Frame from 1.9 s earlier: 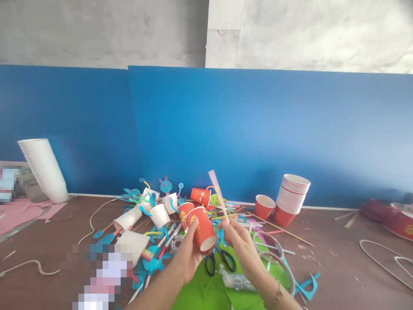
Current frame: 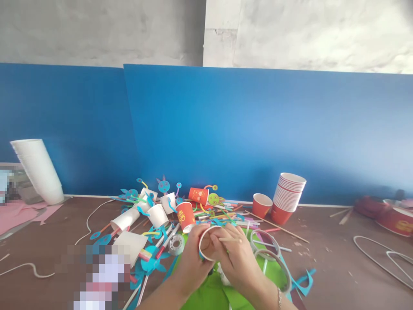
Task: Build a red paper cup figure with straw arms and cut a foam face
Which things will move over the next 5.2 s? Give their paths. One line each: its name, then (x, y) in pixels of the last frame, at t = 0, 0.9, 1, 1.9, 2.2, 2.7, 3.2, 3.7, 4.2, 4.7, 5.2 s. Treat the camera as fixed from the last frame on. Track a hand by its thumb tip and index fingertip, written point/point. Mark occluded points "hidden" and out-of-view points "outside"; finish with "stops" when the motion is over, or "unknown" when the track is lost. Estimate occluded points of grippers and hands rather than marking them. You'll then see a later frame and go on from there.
red paper cup with a pierced base: (208, 244) (192, 217) (193, 218) (201, 225) (200, 226) (198, 241) stops
wooden stick: (227, 239) (213, 236) (209, 230) (232, 220) stops
black-handled scissors: (211, 260) (211, 260) (211, 260) (211, 260) (211, 260) (211, 260) (214, 248) (217, 248) (225, 242) (225, 245) (223, 251)
left hand: (216, 250)/(211, 228) (195, 218)/(189, 204) unknown
right hand: (215, 236)/(213, 246) (215, 236)/(214, 245) (223, 239)/(227, 256) (205, 238)/(213, 247) (206, 237)/(213, 246) (216, 260)/(214, 250) (231, 254)/(221, 243) (235, 255)/(222, 245) (236, 256)/(225, 244) (231, 256)/(223, 234) (230, 263)/(219, 254)

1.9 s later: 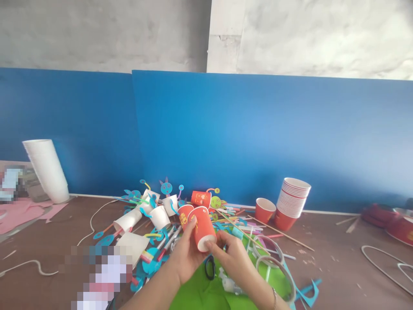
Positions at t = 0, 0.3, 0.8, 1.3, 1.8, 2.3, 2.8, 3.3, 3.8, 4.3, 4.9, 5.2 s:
red paper cup with a pierced base: (203, 228) (202, 229) (199, 244) stops
black-handled scissors: (211, 264) (211, 264) (211, 264) (216, 252) (219, 252) (227, 246) (227, 249) (224, 256) (220, 260) stops
left hand: (196, 216)/(206, 224) (197, 217)/(206, 224) (202, 255)/(193, 228) (199, 259)/(191, 225) (193, 256)/(197, 232) (196, 256)/(195, 232) (197, 261)/(186, 228) (198, 259)/(189, 230) (196, 254)/(188, 229) (196, 258)/(182, 226) (197, 257)/(184, 225) (196, 254)/(183, 224)
right hand: (207, 241)/(214, 251) (208, 241)/(214, 250) (217, 265)/(216, 254) (233, 259)/(223, 247) (237, 260)/(223, 249) (238, 261)/(226, 249) (233, 261)/(224, 238) (231, 268)/(220, 258) (243, 232)/(232, 233) (233, 222)/(224, 222) (232, 218)/(220, 207) (235, 215)/(222, 205)

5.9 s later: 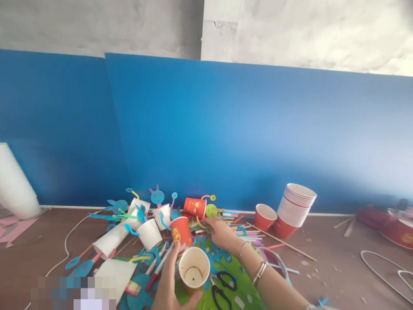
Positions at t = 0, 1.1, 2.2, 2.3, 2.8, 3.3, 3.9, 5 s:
red cup figure with blue foam face: (181, 232) (177, 232) (223, 226) (224, 226) (224, 250) stops
red cup figure with green foam face: (195, 208) (192, 206) (219, 202) (219, 202) (227, 214) stops
left hand: (192, 282)/(177, 245) (185, 276)/(179, 245) (190, 284)/(185, 249) (191, 284)/(186, 249) (188, 280)/(185, 248) (184, 277)/(183, 246) (186, 277)/(183, 247) (197, 224)/(197, 225)
right hand: (213, 232)/(201, 224) (186, 231)/(178, 220) (239, 212)/(232, 210) (242, 213)/(233, 210) (261, 203)/(252, 201) (185, 227)/(186, 224) (180, 225)/(178, 226) (208, 218)/(209, 224)

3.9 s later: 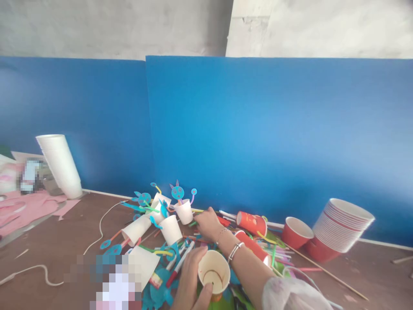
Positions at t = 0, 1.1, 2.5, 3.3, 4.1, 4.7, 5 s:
green bendy straws: hidden (234, 226) (239, 246) (240, 248) (242, 252) (238, 246) (244, 247)
left hand: (208, 282)/(204, 250) (223, 229)/(222, 230) (232, 244)/(234, 248) (231, 250)/(236, 250) (231, 252)/(241, 254) (229, 247)/(235, 244) (232, 255)/(239, 253)
right hand: (199, 225)/(197, 226) (236, 225)/(236, 231) (236, 249)/(232, 252) (238, 254)/(236, 261) (234, 257)/(232, 262) (232, 251)/(231, 255) (234, 257)/(238, 265)

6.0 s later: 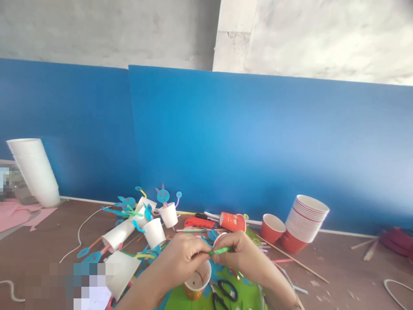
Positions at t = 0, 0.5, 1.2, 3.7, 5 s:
green bendy straws: (217, 251) (217, 246) (218, 241) (219, 233) (203, 221)
left hand: (206, 253)/(213, 259) (205, 251)/(211, 255) (210, 246)/(216, 250) (202, 235)/(206, 234) (193, 222)/(189, 204)
right hand: (212, 257)/(213, 264) (210, 253)/(220, 264) (212, 251)/(216, 256) unknown

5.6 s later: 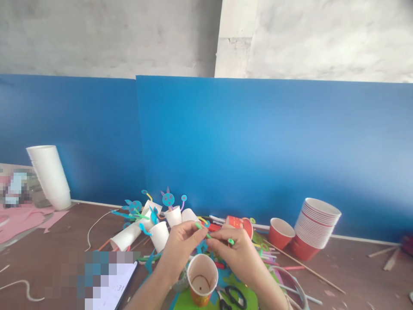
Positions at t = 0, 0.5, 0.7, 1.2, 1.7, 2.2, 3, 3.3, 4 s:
green bendy straws: (208, 234) (208, 230) (208, 230) (200, 223) (189, 237) (170, 232) (162, 232) (163, 233) (181, 241)
left hand: (208, 227)/(207, 237) (196, 215)/(196, 224) (192, 214)/(193, 218) (201, 219)/(200, 225) (187, 210)/(189, 218) (177, 203)/(178, 207) (168, 199)/(172, 202) (169, 200)/(172, 203) (185, 215)/(187, 214)
right hand: (206, 238)/(204, 251) (222, 213)/(209, 213) (237, 205)/(218, 203) (227, 210)/(216, 210) (217, 226)/(214, 235) (222, 245)/(209, 243) (191, 242)/(189, 247) unknown

